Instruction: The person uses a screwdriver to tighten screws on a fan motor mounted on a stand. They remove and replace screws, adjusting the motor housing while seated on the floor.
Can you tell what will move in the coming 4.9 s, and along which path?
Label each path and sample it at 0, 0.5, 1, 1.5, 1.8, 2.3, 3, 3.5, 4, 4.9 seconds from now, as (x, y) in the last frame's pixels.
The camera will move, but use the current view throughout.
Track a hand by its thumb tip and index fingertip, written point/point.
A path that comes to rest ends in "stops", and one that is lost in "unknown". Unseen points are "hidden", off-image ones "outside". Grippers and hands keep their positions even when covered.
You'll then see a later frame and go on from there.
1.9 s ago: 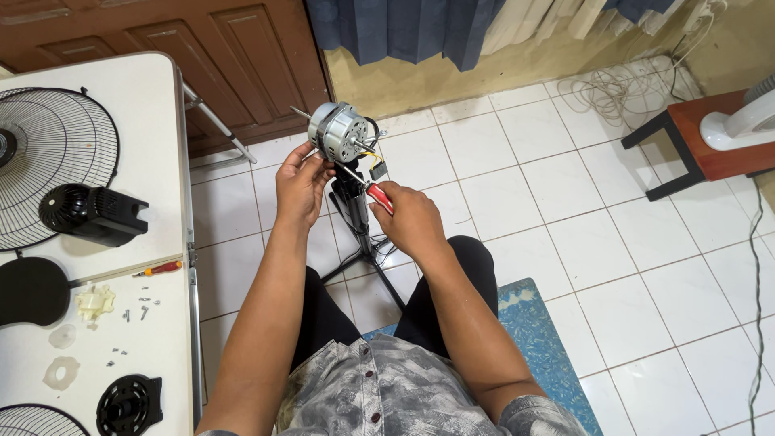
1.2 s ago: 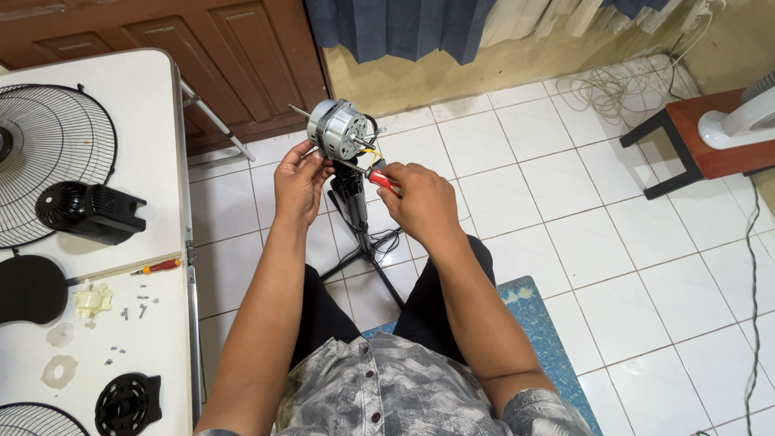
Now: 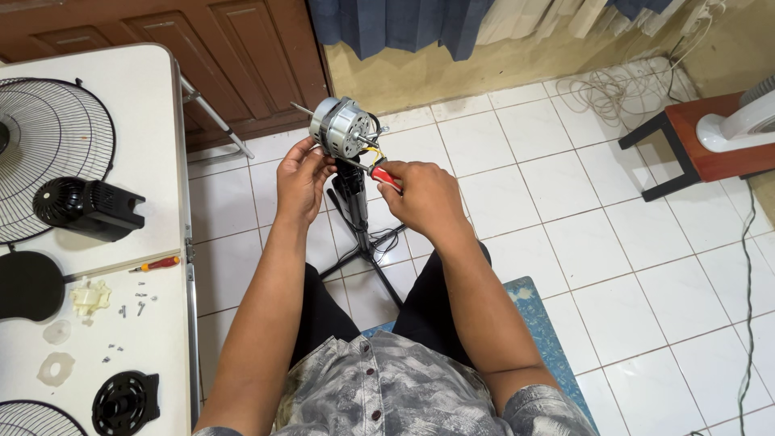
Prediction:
red and white handled screwdriver: (378, 173) (377, 177) (377, 179) (379, 181) (377, 182) (370, 189) stops
left hand: (319, 150)/(322, 138) (313, 150)/(322, 140) (299, 159)/(306, 156) (302, 163)/(306, 152) (308, 158)/(313, 161) (335, 163)/(330, 154) (335, 162)/(333, 151) (331, 165)/(337, 154) (311, 154)/(327, 166) (316, 153)/(320, 156)
right hand: (380, 184)/(383, 171) (381, 190)/(382, 175) (380, 192)/(383, 176) (379, 195)/(384, 180) (378, 197)/(384, 183) (371, 209)/(380, 190) (369, 207)/(378, 191) (374, 195)/(387, 197) stops

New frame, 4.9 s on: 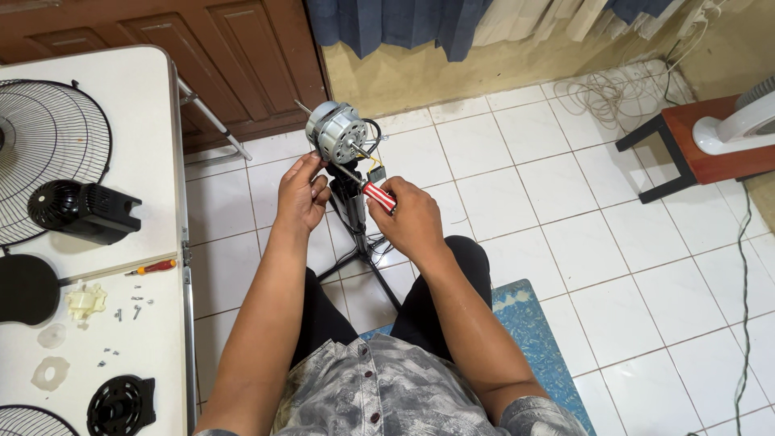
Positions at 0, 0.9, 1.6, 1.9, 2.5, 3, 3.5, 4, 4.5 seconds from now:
red and white handled screwdriver: (369, 189) (390, 173) (392, 171) (393, 175) (396, 178) (395, 206) (322, 234) (206, 268) (135, 309)
small metal screw: hidden hidden hidden hidden hidden (346, 177) (237, 197) (143, 269) (88, 321)
left hand: (314, 154)/(318, 157) (330, 160)/(328, 151) (335, 158)/(332, 154) (345, 161)/(335, 159) (348, 162)/(333, 166) (356, 180)/(338, 177) (247, 203)/(246, 196) (125, 272)/(140, 261) (67, 328)/(84, 312)
right hand: (370, 200)/(382, 197) (388, 183)/(397, 175) (390, 180)/(394, 167) (391, 182)/(394, 171) (393, 186)/(396, 168) (387, 215)/(393, 199) (315, 245)/(320, 225) (204, 282)/(209, 261) (132, 324)/(138, 306)

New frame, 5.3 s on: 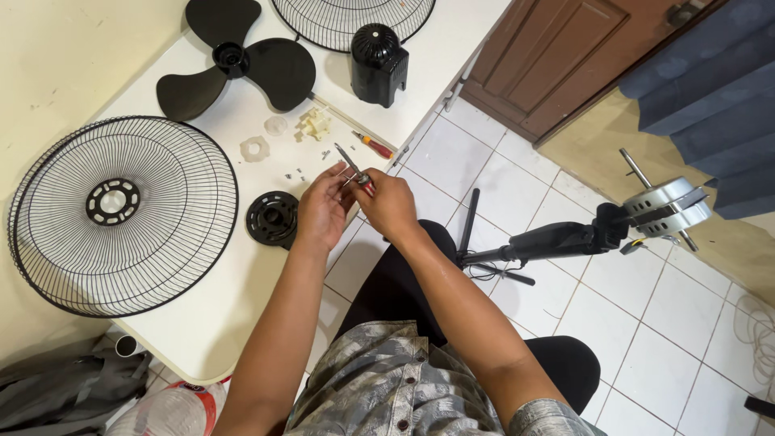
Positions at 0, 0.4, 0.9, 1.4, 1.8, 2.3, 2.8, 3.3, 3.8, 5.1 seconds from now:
red and white handled screwdriver: (361, 178) (386, 186) (373, 182) (373, 176) (369, 173) (363, 178) (380, 179) (477, 181) (580, 223) (671, 255)
left hand: (334, 178)/(342, 166) (333, 186)/(332, 180) (336, 179)/(340, 173) (343, 179)/(347, 176) (355, 186)/(350, 175) (346, 188)/(351, 174) (354, 182)/(353, 171) (416, 175)/(421, 165) (489, 187)/(493, 178) (600, 254)/(594, 187)
right hand: (353, 185)/(360, 185) (377, 192)/(385, 195) (364, 191)/(373, 195) (366, 185)/(373, 187) (366, 182)/(372, 182) (361, 188)/(365, 184) (369, 184)/(375, 174) (468, 185)/(467, 177) (568, 224)/(567, 217) (658, 245)/(688, 241)

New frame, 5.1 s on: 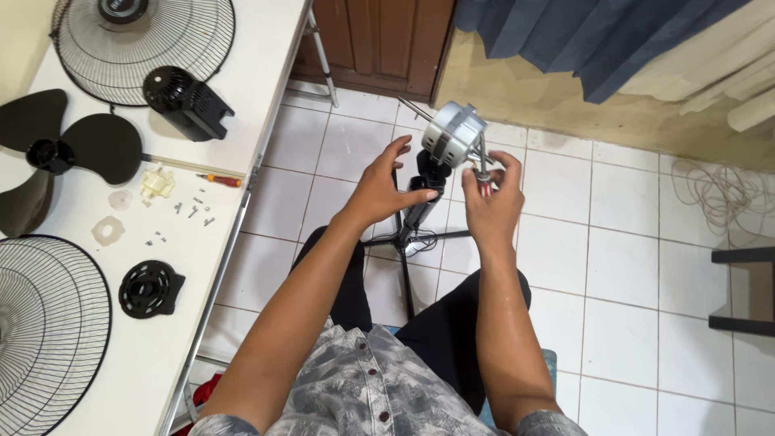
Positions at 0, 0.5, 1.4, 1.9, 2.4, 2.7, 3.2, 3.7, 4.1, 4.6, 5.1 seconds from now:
red and white handled screwdriver: (483, 174) (478, 174) (445, 165) (445, 160) (403, 116) (404, 124) (417, 162) (479, 158) (476, 162) (483, 166) (478, 171)
silver fan motor on black stand: (453, 134) (453, 133) (422, 114) (367, 84) (363, 88) (368, 93) (408, 121) (435, 145) (440, 149) (428, 152) (438, 136)
left hand: (432, 199)/(406, 138) (450, 196)/(427, 144) (426, 174)/(410, 143) (383, 150)/(375, 119) (375, 156)/(368, 124) (377, 162)/(371, 131) (398, 171)/(405, 151) (433, 204)/(426, 178) (442, 201)/(405, 124) (401, 169)/(392, 129) (399, 108)/(396, 95)
right hand: (468, 170)/(492, 155) (458, 167)/(477, 146) (428, 162)/(444, 138) (425, 158)/(440, 132) (387, 112)/(391, 103) (388, 122)/(397, 123) (397, 165)/(413, 147) (444, 164)/(482, 146) (439, 168)/(463, 150) (455, 169)/(469, 153) (462, 166)/(465, 164)

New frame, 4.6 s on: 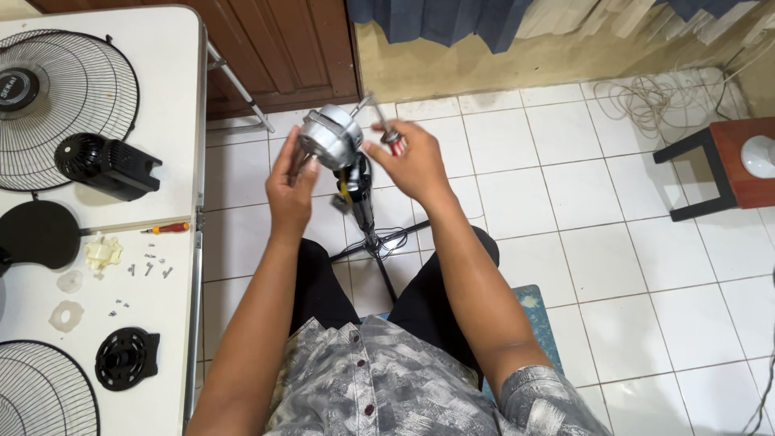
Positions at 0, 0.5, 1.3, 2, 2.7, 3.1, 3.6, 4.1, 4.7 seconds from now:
red and white handled screwdriver: (390, 136) (386, 142) (400, 174) (395, 174) (366, 182) (353, 182) (372, 184) stops
silver fan motor on black stand: (331, 137) (337, 119) (340, 106) (340, 110) (335, 114) (337, 113) stops
left hand: (316, 161)/(296, 126) (297, 104)/(293, 93) (331, 105)/(330, 77) (331, 116)/(324, 85) (334, 125)/(321, 80) (341, 120)/(320, 79) (346, 116)/(329, 74) (316, 123)/(307, 93) (340, 167)/(311, 105)
right hand: (364, 146)/(374, 128) (369, 141)/(373, 139) (389, 189)/(391, 159) (386, 192)/(389, 151) (370, 198)/(365, 169) (356, 197)/(353, 171) (371, 200)/(372, 170) (369, 192)/(372, 167) (372, 192)/(372, 168)

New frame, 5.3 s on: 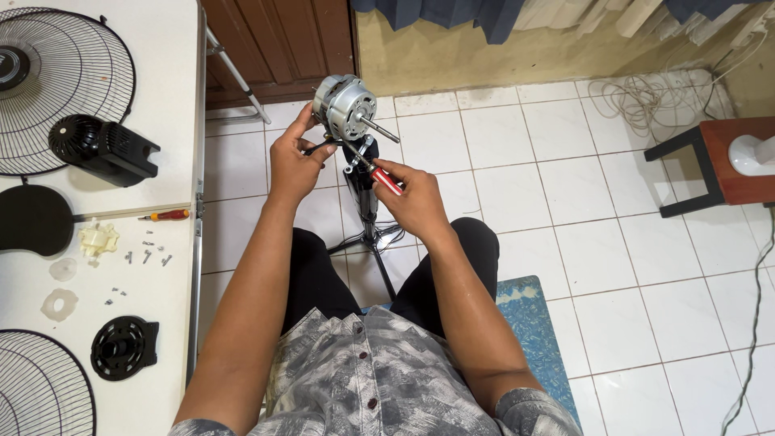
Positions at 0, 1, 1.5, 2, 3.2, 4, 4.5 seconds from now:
left hand: (334, 151)/(314, 102) (334, 150)/(313, 104) (335, 143)/(320, 133) (337, 140)/(328, 131) (339, 139)/(328, 130) (336, 134)/(327, 128) (337, 134)/(334, 135)

